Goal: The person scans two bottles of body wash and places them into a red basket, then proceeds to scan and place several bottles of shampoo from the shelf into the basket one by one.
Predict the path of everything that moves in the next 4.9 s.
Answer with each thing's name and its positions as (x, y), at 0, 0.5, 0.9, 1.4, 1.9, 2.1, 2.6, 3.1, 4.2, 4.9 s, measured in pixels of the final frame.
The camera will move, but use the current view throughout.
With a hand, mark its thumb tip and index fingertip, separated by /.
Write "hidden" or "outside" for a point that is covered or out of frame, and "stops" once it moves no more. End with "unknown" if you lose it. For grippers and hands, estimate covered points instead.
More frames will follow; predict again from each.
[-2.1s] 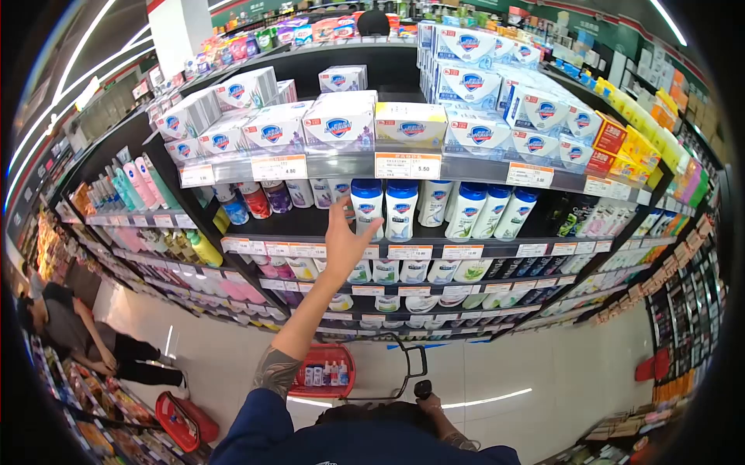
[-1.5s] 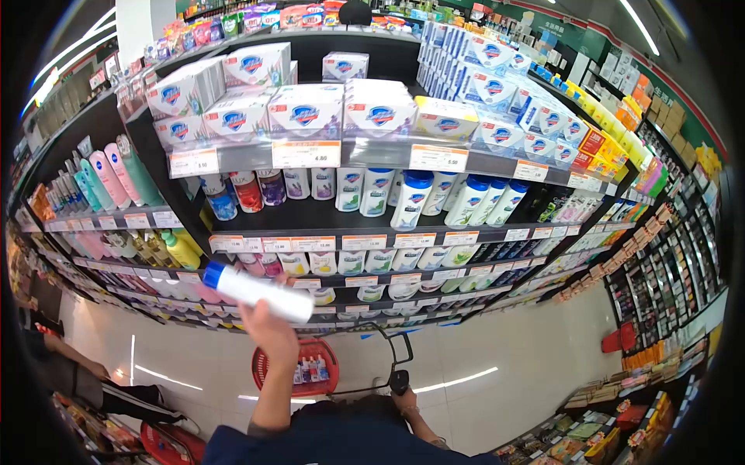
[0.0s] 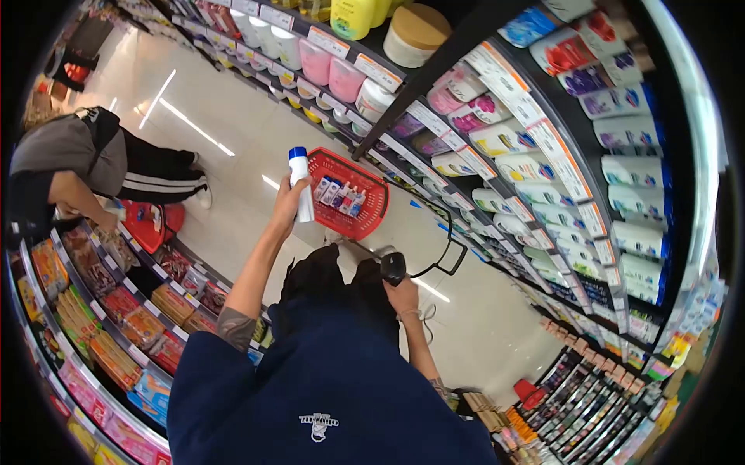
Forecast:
white Safeguard bottle with blue cap: (302, 184) (320, 191) (316, 179) (318, 178) (318, 177) (317, 178) (316, 180) (312, 184) (364, 211) (364, 211)
black barcode scanner: (393, 267) (383, 273) (385, 280) (386, 280) (386, 280) (386, 280) (388, 278) (388, 279) (434, 323) (481, 330)
red shopping basket with black handle: (346, 195) (346, 195) (346, 195) (346, 195) (346, 195) (346, 195) (346, 195) (346, 195) (358, 200) (421, 239)
left hand: (309, 179)/(303, 177) (321, 197)/(311, 190) (320, 184)/(313, 179) (317, 186)/(319, 175) (319, 183)/(316, 174) (318, 184)/(313, 177) (318, 186)/(314, 179) (317, 201)/(317, 190) (440, 279)/(437, 265) (462, 295)/(464, 285)
right hand: (385, 281)/(395, 282) (382, 282)/(390, 277) (383, 284)/(390, 278) (386, 284)/(391, 277) (386, 283)/(390, 277) (386, 283)/(390, 278) (386, 281)/(394, 274) (389, 281)/(393, 276) (429, 334)/(437, 329) (471, 332)/(469, 334)

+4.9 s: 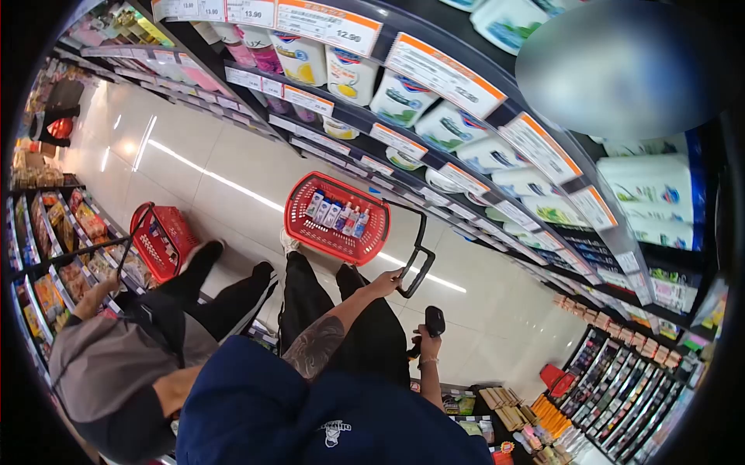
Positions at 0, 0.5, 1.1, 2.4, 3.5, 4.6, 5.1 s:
white blue-capped bottle with mint leaf label: hidden outside outside outside (465, 318) (459, 319) (455, 314)
black barcode scanner: (434, 322) (453, 298) (458, 299) (460, 309) (524, 371) (508, 379) (507, 373)
red shopping basket with black handle: (336, 219) (348, 236) (354, 254) stops
left hand: (402, 279)/(406, 267) (410, 311)/(410, 296) (458, 280)/(469, 258) unknown
right hand: (420, 326)/(418, 328) (442, 301)/(440, 298) (448, 298)/(447, 298) (451, 305)/(450, 306) (474, 394)/(498, 369) (475, 390)/(488, 374) (474, 383)/(487, 370)

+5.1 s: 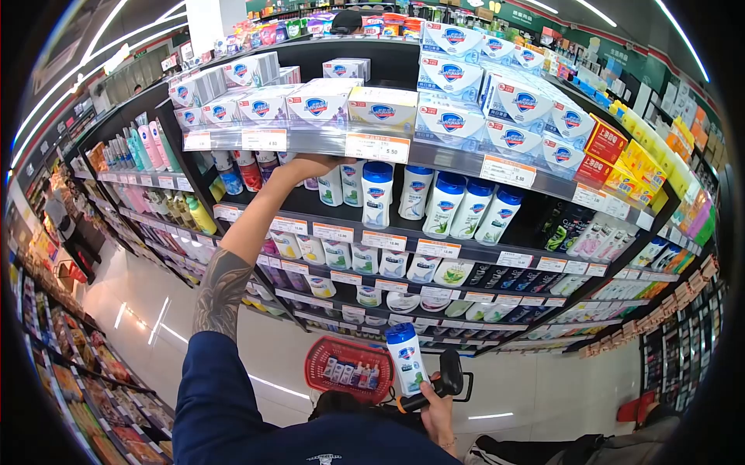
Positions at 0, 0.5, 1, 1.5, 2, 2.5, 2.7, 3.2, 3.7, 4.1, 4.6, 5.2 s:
white blue-capped bottle with mint leaf label: (406, 359) (404, 357) (400, 356) (400, 356) (396, 357) (398, 359) (400, 356) (348, 346) (354, 356) (372, 360) (352, 362) (325, 377)
black barcode scanner: (451, 373) (448, 370) (443, 367) (442, 369) (439, 369) (440, 371) (444, 370) (410, 384) (378, 406) (411, 379) (380, 378) (383, 412)
left hand: (354, 161)/(351, 141) (339, 168)/(335, 143) (343, 164)/(341, 143) (348, 164)/(348, 143) (350, 171)/(347, 141) (356, 173)/(345, 144) (346, 221)/(335, 193) (347, 335)/(368, 326) (351, 346)/(376, 338) (370, 353)/(366, 341) (364, 363)/(354, 353) (333, 376)/(321, 368)
right hand: (422, 385)/(434, 377) (421, 382)/(432, 375) (416, 380)/(428, 373) (415, 382)/(428, 375) (412, 381)/(424, 374) (414, 383)/(424, 376) (417, 381)/(426, 374) (377, 393)/(386, 383) (378, 423)/(383, 409) (383, 397)/(392, 382) (379, 390)/(388, 371) (377, 418)/(388, 417)

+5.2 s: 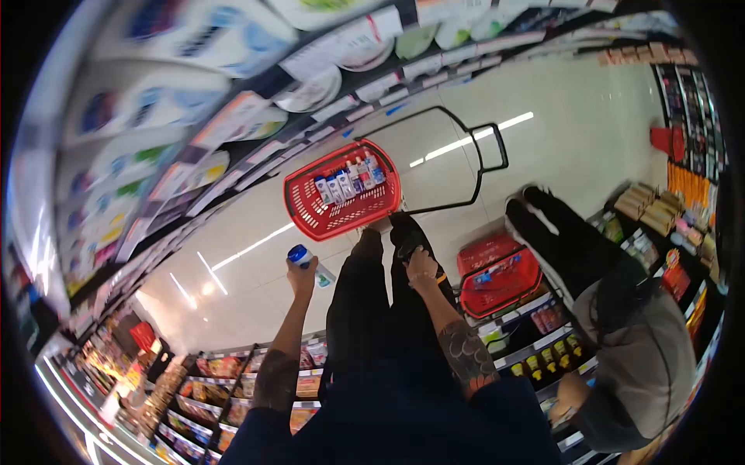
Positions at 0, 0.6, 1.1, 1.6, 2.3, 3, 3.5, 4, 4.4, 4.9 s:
white blue-capped bottle with mint leaf label: (311, 265) (338, 198) (322, 192) stops
black barcode scanner: (409, 245) (399, 241) (400, 236) (399, 250) (400, 266) (390, 276) (393, 279) (417, 250) (453, 226) (472, 216)
left hand: (316, 256)/(298, 255) (342, 194)/(325, 191) (320, 201)/(315, 197) (368, 222)/(358, 215) (171, 318)/(150, 296) (206, 296)/(199, 286) (286, 332)/(289, 331) (151, 335)/(139, 319) unknown
right hand: (407, 259)/(419, 248) (396, 249)/(405, 239) (392, 240)/(403, 235) (396, 266)/(406, 250) (394, 284)/(410, 271) (380, 293)/(397, 279) (385, 295)/(401, 281) (409, 269)/(425, 254) (444, 246)/(454, 230) (465, 237)/(473, 232)

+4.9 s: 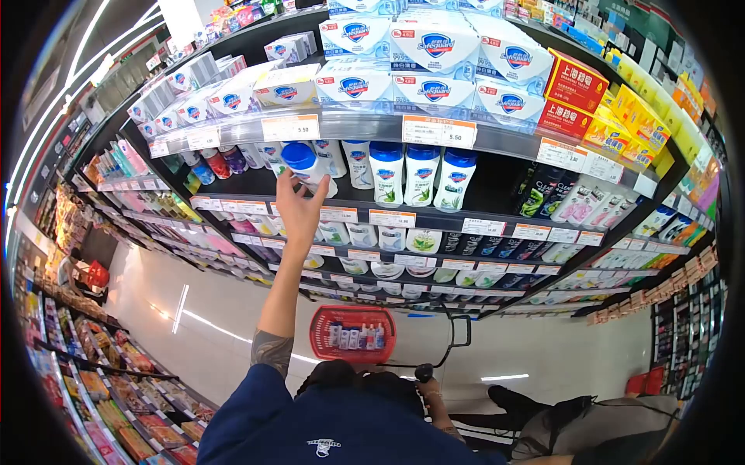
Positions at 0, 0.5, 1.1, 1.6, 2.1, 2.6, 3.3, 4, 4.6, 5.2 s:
white blue-capped bottle with blue splash label: (309, 169) (293, 279) (251, 295) (241, 295) (279, 318) (346, 335) (339, 326) (334, 330) stops
black barcode scanner: (424, 373) (415, 339) (288, 335) (277, 310) (299, 336) (366, 392) (383, 394) (351, 396) (402, 380) (405, 401)
left hand: (326, 180)/(297, 167) (273, 273)/(302, 261) (242, 283)/(266, 291) (229, 283)/(247, 279) (282, 314)/(281, 307) (352, 334)/(345, 323) (346, 337)/(346, 324) (367, 361)/(366, 353) (344, 206)/(335, 187) (350, 147)/(335, 136)
right hand: (413, 382)/(420, 384) (402, 352)/(407, 351) (269, 353)/(279, 336) (249, 329)/(265, 313) (303, 352)/(312, 336) (359, 397)/(370, 397) (373, 396)/(387, 393) (356, 403)/(359, 399) (390, 391)/(401, 387) (393, 408)/(404, 404)

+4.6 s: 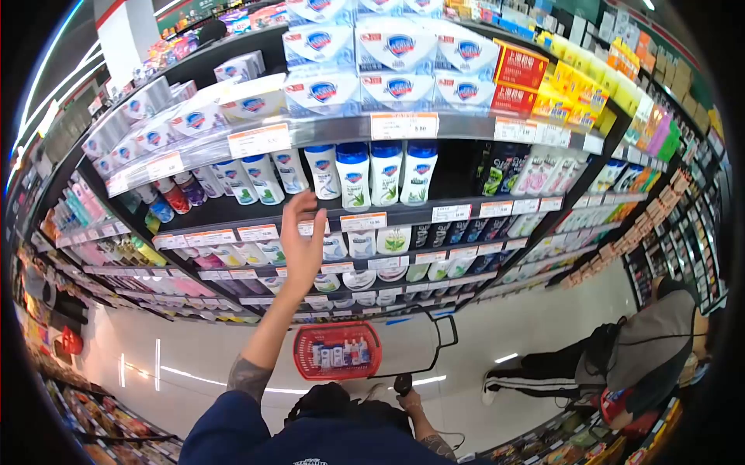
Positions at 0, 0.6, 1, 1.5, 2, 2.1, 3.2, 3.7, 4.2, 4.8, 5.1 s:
white blue-capped bottle with aloe label: (354, 177) (354, 177) (354, 177) (354, 177) (354, 177) (357, 176) (290, 347) (290, 330) (279, 335) (341, 369) (336, 364)
black barcode scanner: (403, 384) (412, 403) (418, 408) (421, 416) (417, 409) (419, 401) (404, 373) (322, 340) (312, 377) (355, 363) (352, 361)
left hand: (321, 213)/(310, 194) (315, 156)/(298, 148) (316, 160)/(307, 136) (295, 163)/(298, 145) (312, 174)/(305, 153) (342, 178)/(325, 150) (284, 321)/(284, 321) (279, 304)/(279, 301) (251, 311)/(294, 302) (317, 346)/(328, 348) (322, 352)/(324, 345)
right hand: (395, 397)/(404, 391) (403, 413)/(412, 406) (407, 418)/(417, 415) (408, 422)/(416, 425) (405, 413)/(413, 417) (405, 406)/(413, 409) (394, 381)/(404, 380) (295, 360)/(308, 344) (308, 388)/(311, 367) (336, 378)/(345, 366) (330, 376)/(343, 361)

